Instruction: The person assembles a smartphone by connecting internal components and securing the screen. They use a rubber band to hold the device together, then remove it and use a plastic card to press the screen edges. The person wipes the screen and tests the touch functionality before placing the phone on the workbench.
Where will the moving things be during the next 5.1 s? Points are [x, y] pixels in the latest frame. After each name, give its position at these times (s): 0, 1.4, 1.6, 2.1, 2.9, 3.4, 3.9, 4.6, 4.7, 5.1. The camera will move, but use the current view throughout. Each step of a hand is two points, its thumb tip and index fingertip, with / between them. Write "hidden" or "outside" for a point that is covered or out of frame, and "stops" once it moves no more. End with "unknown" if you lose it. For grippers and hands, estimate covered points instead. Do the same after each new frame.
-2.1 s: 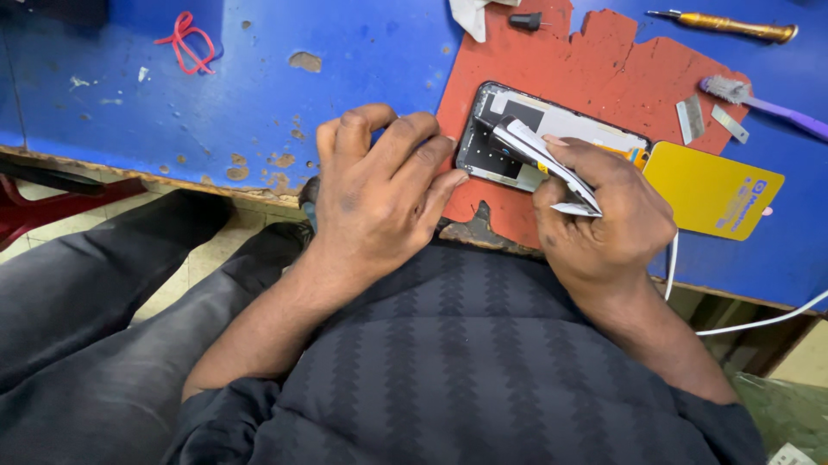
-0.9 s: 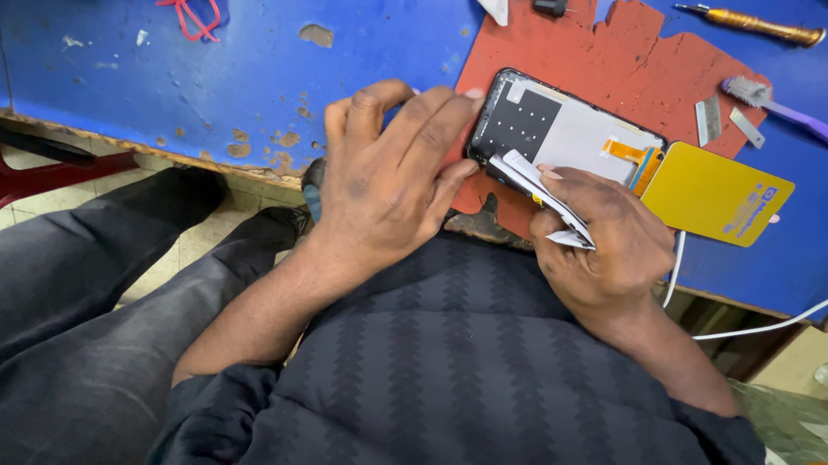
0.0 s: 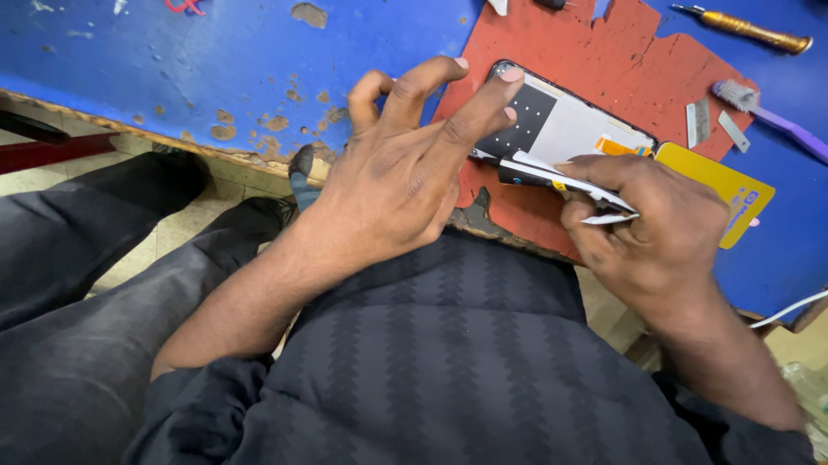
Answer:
black and white glue tube: [564, 185] [643, 224] [663, 207] [655, 206] [660, 211] [665, 212] [673, 215] [682, 227] [677, 227] [822, 256]
left hand: [447, 158]/[494, 79] [446, 147]/[498, 76] [447, 148]/[498, 77] [450, 149]/[501, 83] [451, 148]/[501, 87] [451, 148]/[501, 87] [448, 148]/[496, 88] [447, 153]/[499, 89] [449, 153]/[499, 86] [492, 175]/[545, 115]
right hand: [575, 188]/[582, 170] [654, 238]/[659, 207] [666, 211]/[681, 192] [657, 212]/[672, 191] [664, 218]/[672, 197] [671, 214]/[681, 198] [675, 217]/[691, 204] [691, 229]/[700, 207] [687, 243]/[698, 213] [783, 265]/[808, 230]

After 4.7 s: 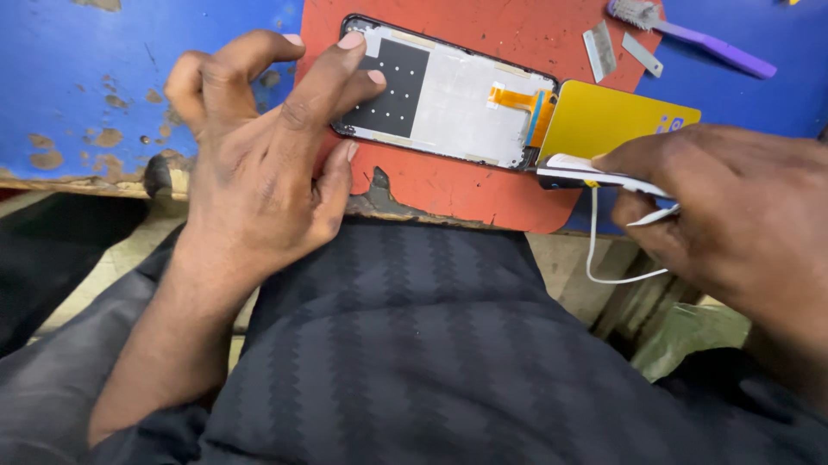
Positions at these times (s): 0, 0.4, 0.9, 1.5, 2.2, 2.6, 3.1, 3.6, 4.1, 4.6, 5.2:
black and white glue tube: [603, 180] [769, 183] [820, 189] [778, 186] [637, 147] [638, 142] [639, 137] [655, 128] [654, 125] [658, 113] [665, 116]
replacement phone screen with yellow backing: [618, 133] [618, 133] [658, 141] [517, 100] [433, 99] [430, 103] [432, 108] [435, 105] stops
left hand: [333, 141]/[344, 55] [380, 159]/[398, 81] [616, 162]/[693, 103] [526, 200]/[570, 72] [480, 200]/[479, 141] [482, 196]/[476, 131] [489, 195]/[491, 79] [491, 193]/[486, 51] [497, 193]/[493, 36] [489, 197]/[497, 25] [491, 196]/[504, 20]
right hand: [617, 195]/[622, 160] [730, 200]/[752, 157] [780, 203]/[812, 188] [774, 202]/[814, 185] [624, 144]/[730, 124] [628, 141]/[728, 118] [631, 141]/[728, 114] [640, 131]/[746, 103] [642, 129]/[748, 100] [649, 126]/[753, 92] [651, 123]/[757, 91]

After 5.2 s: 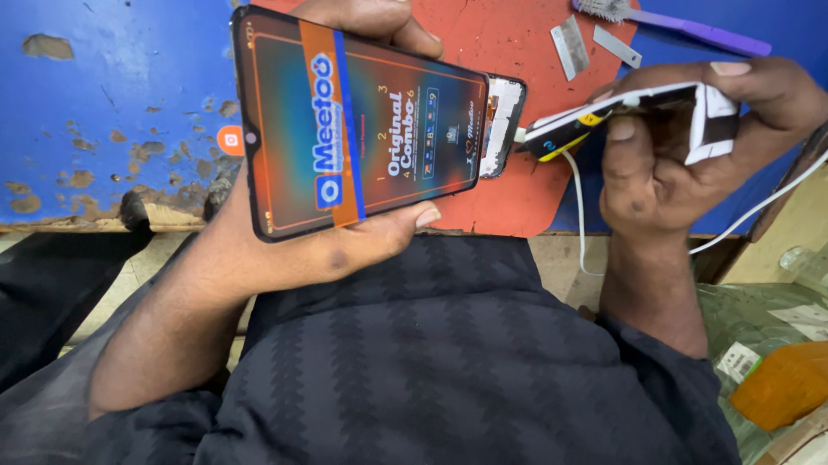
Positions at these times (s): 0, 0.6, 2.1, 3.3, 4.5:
black and white glue tube: [621, 110] [622, 109] [646, 82] [664, 64] [675, 43]
left hand: [420, 214]/[386, 42] [421, 216]/[388, 36] [431, 209]/[391, 27] [435, 212]/[398, 27] [438, 210]/[396, 30]
right hand: [609, 118]/[715, 77] [611, 118]/[712, 79] [644, 103]/[746, 54] [655, 93]/[781, 39] [668, 76]/[780, 27]

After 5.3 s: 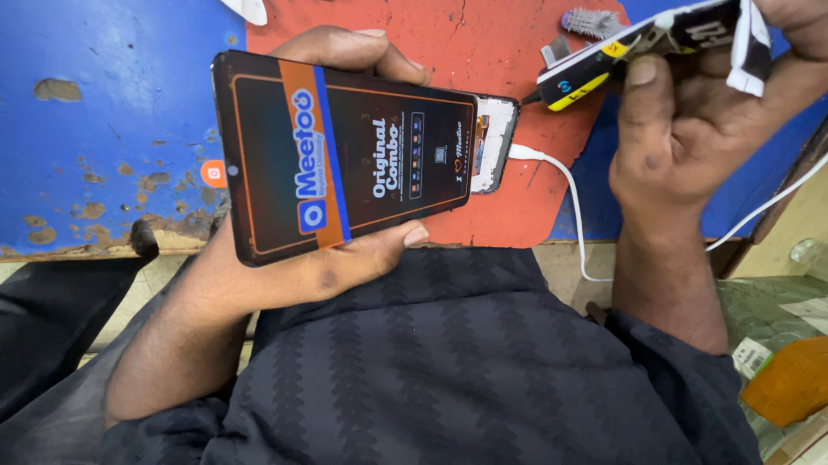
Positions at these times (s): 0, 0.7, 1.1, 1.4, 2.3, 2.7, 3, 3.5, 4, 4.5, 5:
black and white glue tube: [643, 45] outside outside stops
replacement phone screen with yellow backing: [349, 155] [356, 177] [381, 224] [567, 136] [659, 202] [650, 235] [628, 272] [590, 236] [578, 232] [612, 262] [620, 237]
left hand: [419, 227]/[363, 61] [404, 255]/[358, 100] [418, 316]/[366, 165] [410, 370]/[228, 217] unknown
right hand: [655, 66]/[736, 22] [818, 17]/outside [408, 274]/[424, 195] [471, 255]/[502, 127] [502, 269]/[559, 138] [497, 266]/[555, 163] [483, 275]/[564, 166] [485, 249]/[550, 171] [483, 259]/[561, 172] [473, 290]/[546, 193] [467, 257]/[541, 168]

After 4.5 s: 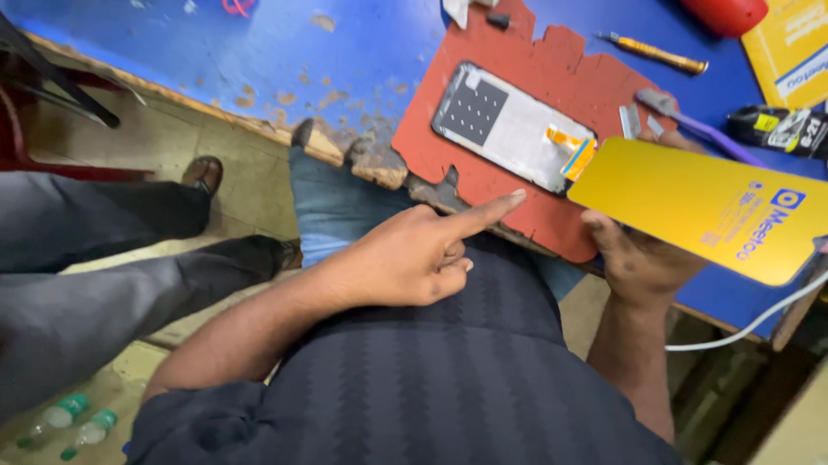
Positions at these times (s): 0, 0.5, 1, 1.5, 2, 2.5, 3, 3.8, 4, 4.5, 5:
replacement phone screen with yellow backing: [696, 204] [707, 185] [731, 193] [730, 187] [727, 173] [640, 60] [631, 25] [643, 36] stops
narrow metal blade: [655, 127] [655, 127] [655, 127] [655, 127] [655, 127] [655, 127] [670, 141] [591, 148] [588, 150] [592, 155] [586, 146]
left hand: [456, 271]/[517, 189] [473, 119]/[497, 43] [607, 101]/[629, 75] [584, 128]/[597, 113] [593, 155]/[652, 87] [597, 131]/[609, 111] [597, 102]/[604, 75] [599, 104]/[610, 73] [598, 106]/[605, 76] [599, 107]/[613, 71] [606, 103]/[616, 69]
right hand: [585, 215]/[656, 159] [587, 191]/[662, 136] [602, 197]/[684, 122] [601, 205]/[680, 128] [604, 206]/[669, 127] [755, 141]/[762, 129] [698, 145]/[714, 145] [622, 155]/[631, 136] [619, 159]/[628, 140] [619, 156]/[623, 141] [614, 150]/[626, 137]

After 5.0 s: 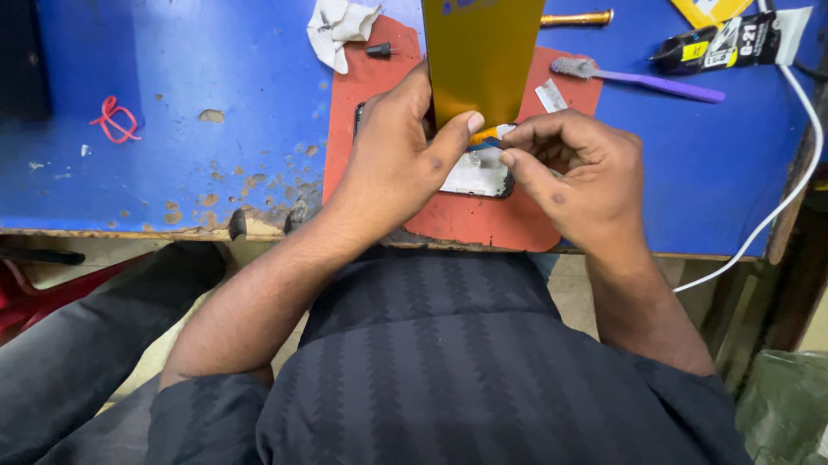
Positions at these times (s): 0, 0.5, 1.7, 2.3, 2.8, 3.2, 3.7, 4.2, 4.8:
replacement phone screen with yellow backing: [480, 46] [477, 49] [596, 185] [510, 179] [453, 162] [453, 163] [454, 161] [442, 161] [443, 160]
narrow metal blade: [494, 143] [478, 200] hidden hidden [621, 165] [630, 163] stops
left hand: [473, 114]/[470, 79] [475, 116]/[472, 79] [509, 142]/[519, 109] [496, 255]/[505, 117] [430, 218]/[427, 102] [413, 215]/[420, 102] [410, 210]/[410, 94] [393, 208]/[397, 94] [390, 202]/[391, 101]
right hand: [508, 149]/[513, 134] [493, 192]/[512, 190] [543, 232]/[601, 129] [487, 216]/[519, 127] [614, 148]/[628, 108] [673, 148]/[666, 130] [750, 143]/[761, 115] [517, 208]/[540, 150] [492, 207]/[522, 124]

